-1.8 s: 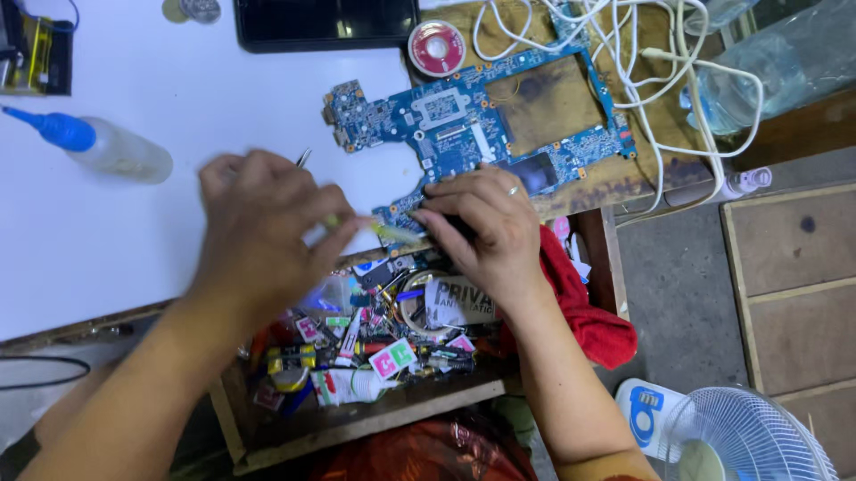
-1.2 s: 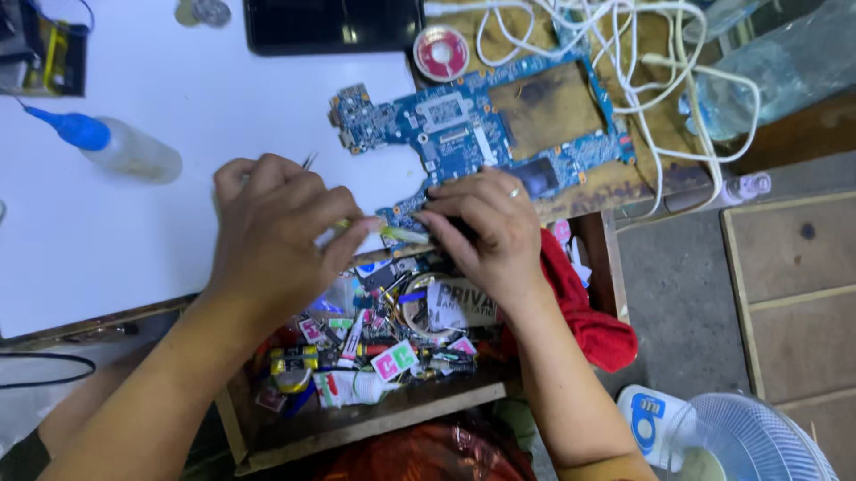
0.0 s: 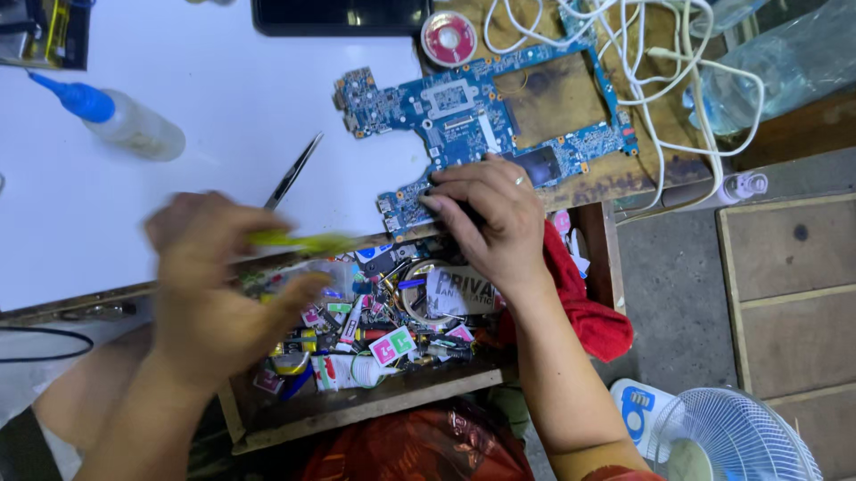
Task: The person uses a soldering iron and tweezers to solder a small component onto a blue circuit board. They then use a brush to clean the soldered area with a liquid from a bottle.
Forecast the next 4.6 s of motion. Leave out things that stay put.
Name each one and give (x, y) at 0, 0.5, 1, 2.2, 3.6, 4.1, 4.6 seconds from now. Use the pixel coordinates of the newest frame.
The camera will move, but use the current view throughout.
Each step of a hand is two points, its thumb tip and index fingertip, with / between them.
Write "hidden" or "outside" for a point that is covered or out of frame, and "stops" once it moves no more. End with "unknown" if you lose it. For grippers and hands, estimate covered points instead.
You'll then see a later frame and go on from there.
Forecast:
yellow toothbrush: (288, 242) (62, 123) (190, 191) (312, 269) (116, 131) (72, 156) (370, 233)
clear squeeze bottle with blue needle cap: (127, 120) (127, 120) (226, 169) (323, 248) (178, 124) (165, 155) (165, 155)
left hand: (299, 254)/(265, 241) (162, 161)/(81, 120) (244, 190)/(201, 143) (318, 278)/(321, 225) (195, 155)/(155, 129) (174, 168)/(128, 137) (354, 245)/(380, 220)

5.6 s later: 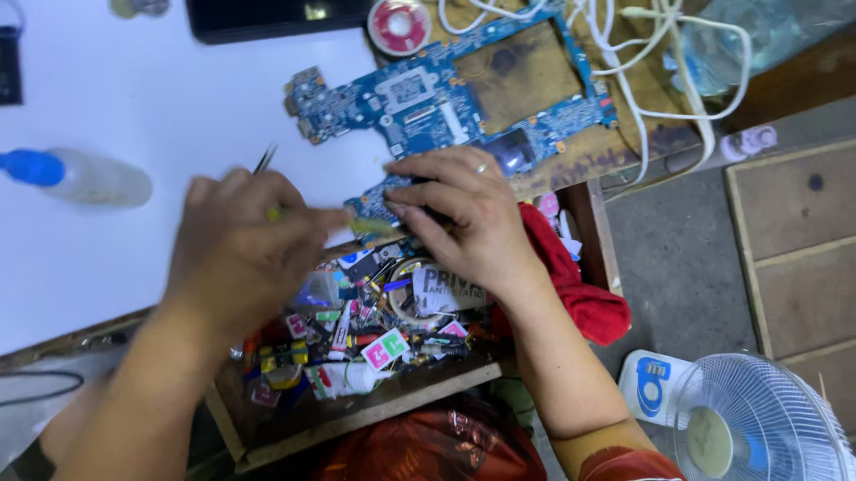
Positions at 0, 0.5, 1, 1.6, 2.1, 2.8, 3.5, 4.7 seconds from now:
yellow toothbrush: (345, 223) (335, 239) (359, 225) (346, 236) (344, 236) (329, 220) (328, 217) (344, 225)
left hand: (328, 230)/(340, 218) (334, 250)/(341, 232) (348, 242)/(355, 226) (339, 251)/(347, 232) (325, 251)/(334, 234) (325, 241)/(329, 226) (325, 238)/(328, 222) (346, 241)/(332, 241)
right hand: (404, 212)/(396, 197) (409, 210)/(400, 196) (411, 207)/(403, 192) (411, 208)/(405, 193) (411, 207)/(401, 192) (406, 208)/(398, 193) (409, 208)/(402, 193) (405, 224)/(403, 213)

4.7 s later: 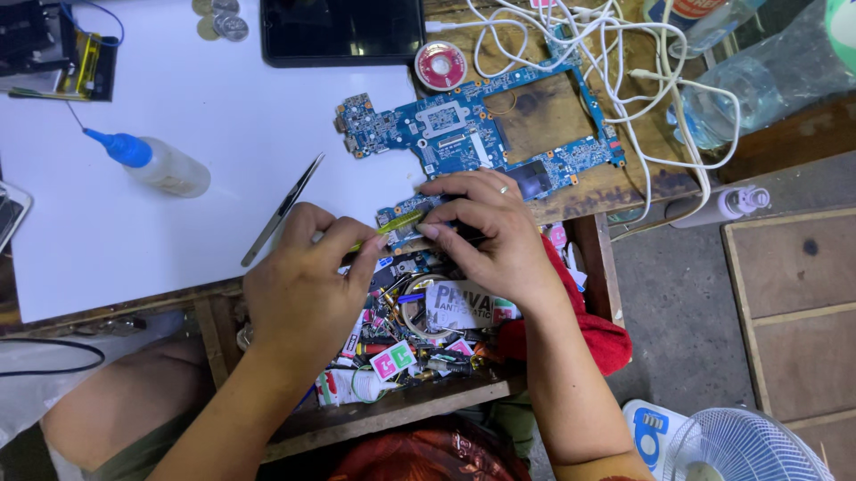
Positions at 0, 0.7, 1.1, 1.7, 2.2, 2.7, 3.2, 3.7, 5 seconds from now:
yellow toothbrush: (377, 232) (365, 251) (383, 242) (305, 239) (376, 239) (243, 207) (111, 175) (142, 155) (313, 273)
clear squeeze bottle with blue needle cap: (162, 164) (162, 164) (162, 164) (162, 164) (162, 164) (162, 164) (162, 164) (189, 130) (326, 256)
left hand: (378, 246)/(366, 246) (362, 265)/(346, 261) (365, 264)/(354, 259) (312, 256)/(298, 246) (365, 258)/(352, 250) (229, 218)/(199, 200) (195, 180)/(146, 151) (209, 152)/(154, 121) (317, 287)/(322, 238)
right hand: (430, 235)/(429, 225) (437, 229)/(434, 221) (440, 216)/(443, 209) (427, 219)/(428, 210) (440, 223)/(444, 215) (435, 220)/(442, 211) (434, 217)/(440, 207) (433, 203)/(441, 188) (433, 200)/(433, 191)

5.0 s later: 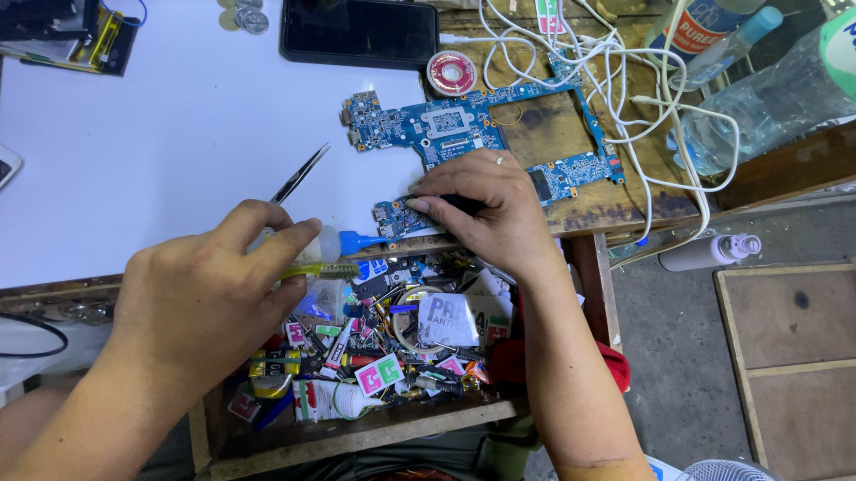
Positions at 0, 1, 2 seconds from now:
yellow toothbrush: (297, 271) (155, 216) (357, 231)
clear squeeze bottle with blue needle cap: (310, 246) (152, 151) (152, 151)
left hand: (301, 287)/(308, 234) (225, 223)/(166, 185) (342, 251)/(339, 243)

